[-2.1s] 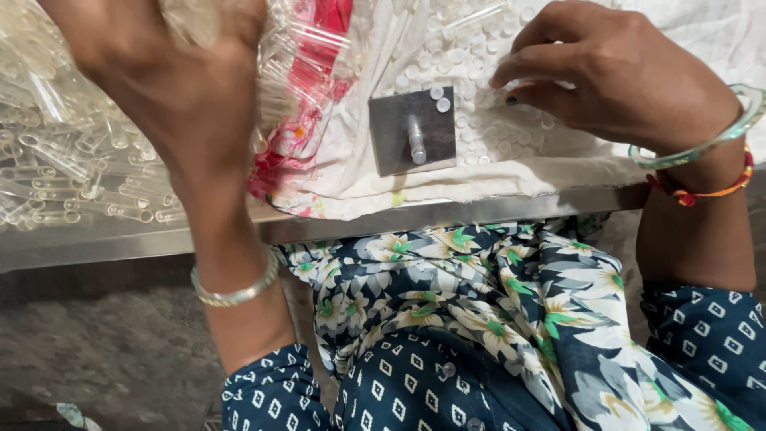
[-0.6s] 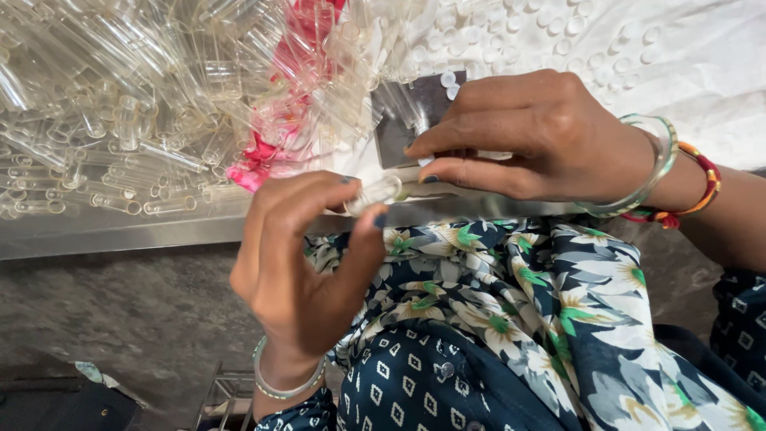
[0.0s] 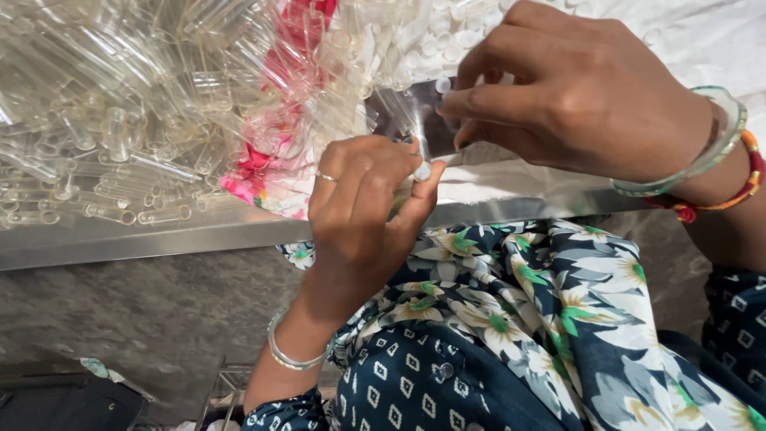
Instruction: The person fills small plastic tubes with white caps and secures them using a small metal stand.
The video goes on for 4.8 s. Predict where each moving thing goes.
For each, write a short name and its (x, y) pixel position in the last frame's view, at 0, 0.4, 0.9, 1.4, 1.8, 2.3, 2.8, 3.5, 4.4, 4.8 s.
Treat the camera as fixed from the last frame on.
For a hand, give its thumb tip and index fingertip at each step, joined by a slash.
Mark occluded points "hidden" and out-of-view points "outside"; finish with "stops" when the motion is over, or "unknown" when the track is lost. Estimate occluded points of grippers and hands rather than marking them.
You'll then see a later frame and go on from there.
bunch of capped clear tubes: hidden hidden hidden hidden hidden hidden (320, 121) (336, 162) (343, 226) (346, 258)
clear plastic tube: (420, 162) (420, 152) (322, 160) (351, 160) hidden hidden hidden hidden hidden hidden
clear plastic tube: (396, 113) (396, 113) (396, 113) (377, 128) (434, 164) (431, 154) hidden hidden hidden hidden
clear plastic tube: hidden hidden hidden hidden hidden hidden hidden (374, 80) (449, 202) (388, 188)
small white cap: (449, 98) (462, 95) (451, 84) (443, 127) (436, 161) (433, 166) hidden hidden hidden hidden
small white cap: (443, 85) (443, 85) (443, 85) (443, 85) (447, 89) (451, 94) hidden hidden hidden (468, 164)
left hand: (437, 163)/(415, 155) (436, 158)/(409, 155) (375, 162)/(358, 126) (370, 140)/(366, 76) (445, 194)/(422, 172) (446, 161)/(420, 158) (369, 126)/(354, 94) (371, 124)/(350, 107) (449, 220)/(443, 192) (380, 206)/(368, 169)
right hand: (481, 133)/(457, 104) (489, 105)/(473, 93) (476, 103)/(463, 77) (447, 183)/(429, 157) (461, 165)/(444, 130) (493, 111)/(460, 97) (475, 115)/(459, 92) (453, 184)/(434, 156) (474, 144)/(459, 98) (504, 107)/(496, 78)

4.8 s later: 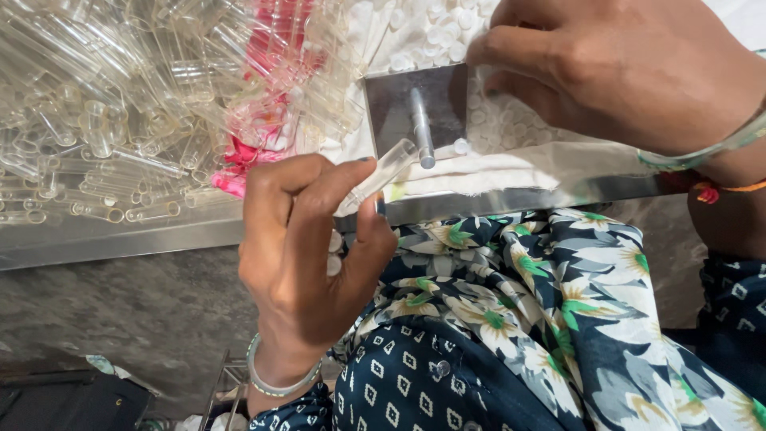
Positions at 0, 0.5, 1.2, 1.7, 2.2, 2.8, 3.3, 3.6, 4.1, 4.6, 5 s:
bunch of capped clear tubes: (334, 253) (333, 255) (381, 222) (407, 203) (277, 133) (316, 213) (383, 201) (417, 196) (254, 210) (228, 152) (302, 261)
clear plastic tube: (377, 177) (377, 172) (428, 159) (426, 164) hidden hidden hidden hidden hidden hidden hidden
clear plastic tube: hidden hidden hidden hidden hidden (365, 141) (425, 162) (428, 157) (309, 189) hidden hidden
clear plastic tube: hidden hidden hidden hidden hidden hidden hidden hidden hidden (259, 105) (360, 186)
left hand: (369, 197)/(355, 157) (382, 187)/(364, 154) (449, 168)/(427, 149) (453, 173)/(415, 161) (336, 75)/(301, 82) (378, 158)/(341, 131) (437, 172)/(419, 157) (443, 153)/(418, 164) (304, 167)/(302, 154) (255, 115)/(232, 105) (364, 195)/(325, 182)
right hand: (501, 89)/(493, 58) (475, 130)/(459, 106) (470, 133)/(444, 102) (501, 55)/(487, 50) (460, 102)/(455, 75) (449, 168)/(435, 152) (473, 149)/(459, 120) (511, 115)/(499, 74) (497, 83)/(492, 68) (467, 148)/(442, 126) (444, 170)/(425, 147)

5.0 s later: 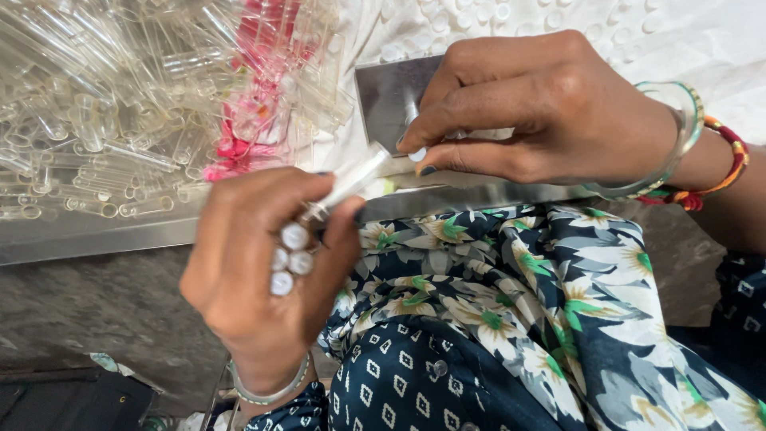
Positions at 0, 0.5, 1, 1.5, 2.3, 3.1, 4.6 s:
bunch of capped clear tubes: (291, 259) (406, 181) (312, 200) (271, 48) (416, 183) hidden (316, 213)
clear plastic tube: (349, 182) (416, 145) hidden hidden hidden hidden hidden
left hand: (354, 191)/(313, 178) (435, 154)/(409, 153) (391, 166)/(355, 151) (292, 37)/(261, 8) (445, 172)/(423, 156) outside/(530, 427) (345, 172)/(320, 144)
right hand: (436, 165)/(416, 143) (466, 104)/(439, 88) (470, 79)/(450, 51) (451, 155)/(428, 133) (473, 112)/(450, 95) (480, 76)/(461, 59) (427, 189)/(411, 153)

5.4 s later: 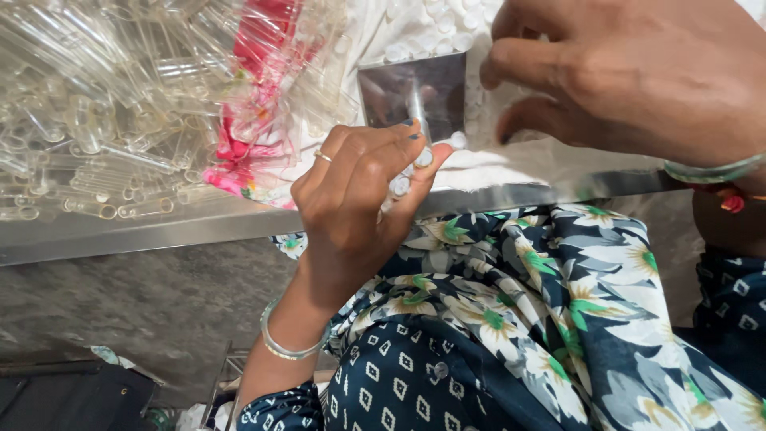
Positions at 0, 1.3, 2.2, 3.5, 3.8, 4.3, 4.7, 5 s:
bunch of capped clear tubes: (401, 183) (271, 105) (403, 186) (316, 106) (340, 92) (365, 233) (407, 185) (388, 196)
clear plastic tube: hidden (308, 42) (430, 149) hidden hidden hidden hidden hidden
clear plastic tube: hidden (371, 80) (371, 80) (376, 80) (392, 114) (421, 175) (431, 148) (427, 154)
left hand: (443, 152)/(414, 139) (311, 85)/(293, 51) (454, 176)/(425, 156) (368, 73)/(320, 73) (370, 73)/(341, 58) (431, 202)/(397, 182) (443, 159)/(419, 145) (436, 177)/(400, 149)
right hand: (517, 127)/(497, 69) (459, 156)/(440, 140) (469, 137)/(463, 115) (445, 169)/(430, 143) (440, 173)/(431, 135) (447, 163)/(436, 129) (500, 108)/(485, 57) (518, 62)/(505, 44)

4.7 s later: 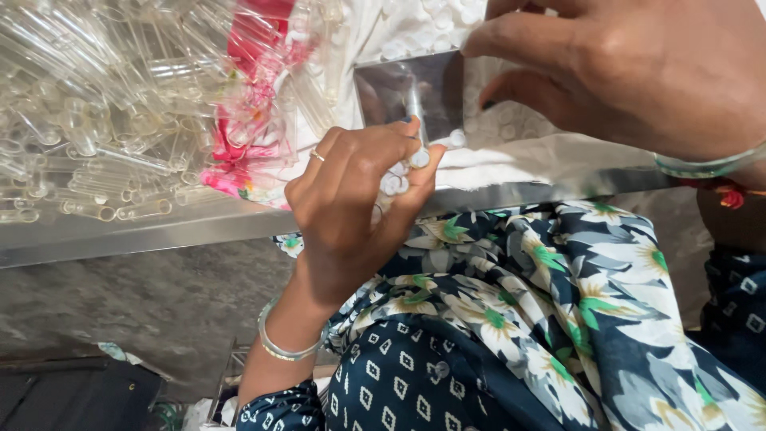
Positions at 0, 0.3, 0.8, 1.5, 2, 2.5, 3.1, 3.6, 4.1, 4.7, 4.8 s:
bunch of capped clear tubes: (394, 183) (374, 195) (159, 214) (160, 196) (217, 171) (290, 233) (380, 248) (338, 237) (400, 183) (343, 156) (339, 167)
clear plastic tube: hidden hidden hidden hidden (240, 117) (352, 183) (443, 181) (385, 165) (417, 146) stops
left hand: (431, 155)/(404, 142) (424, 174)/(383, 146) (196, 189)/(162, 165) (199, 149)/(156, 135) (237, 143)/(218, 132) (331, 184)/(299, 176) (401, 199)/(382, 183) (353, 192)/(339, 179) (430, 161)/(407, 149) (394, 153)/(380, 125) (396, 163)/(380, 133)
right hand: (489, 100)/(472, 48) (506, 52)/(493, 33) (490, 59)/(481, 34) (484, 69)/(455, 48) (449, 116)/(433, 88) (435, 166)/(422, 136) (439, 152)/(435, 124) (440, 159)/(415, 125) (455, 146)/(430, 107) (452, 149)/(423, 107) (458, 153)/(421, 106)

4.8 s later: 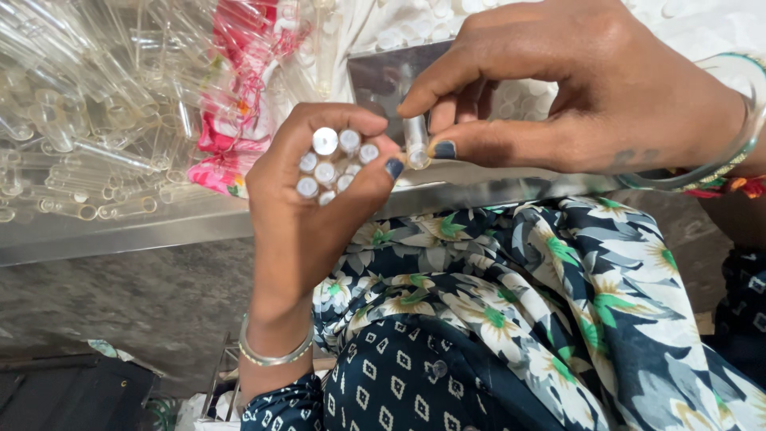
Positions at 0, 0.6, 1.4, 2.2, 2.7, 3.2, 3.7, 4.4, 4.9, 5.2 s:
clear plastic tube: hidden hidden hidden hidden hidden (324, 187) (413, 143) (319, 157) (258, 165) hidden
left hand: (393, 158)/(376, 127) (397, 158)/(382, 127) (259, 92)/(186, 31) (225, 9)/outside (323, 103)/(298, 105) (354, 174)/(328, 157) (436, 145)/(409, 137) (265, 172)/(269, 130) (289, 117)/(286, 112) (322, 114)/(293, 96)
right hand: (456, 148)/(418, 99) (439, 138)/(407, 98) (509, 92)/(487, 65) (519, 81)/(502, 52) (460, 140)/(431, 126) (435, 162)/(417, 133) (508, 116)/(485, 62) (514, 93)/(513, 51) (515, 55)/(508, 26) (474, 94)/(454, 76)

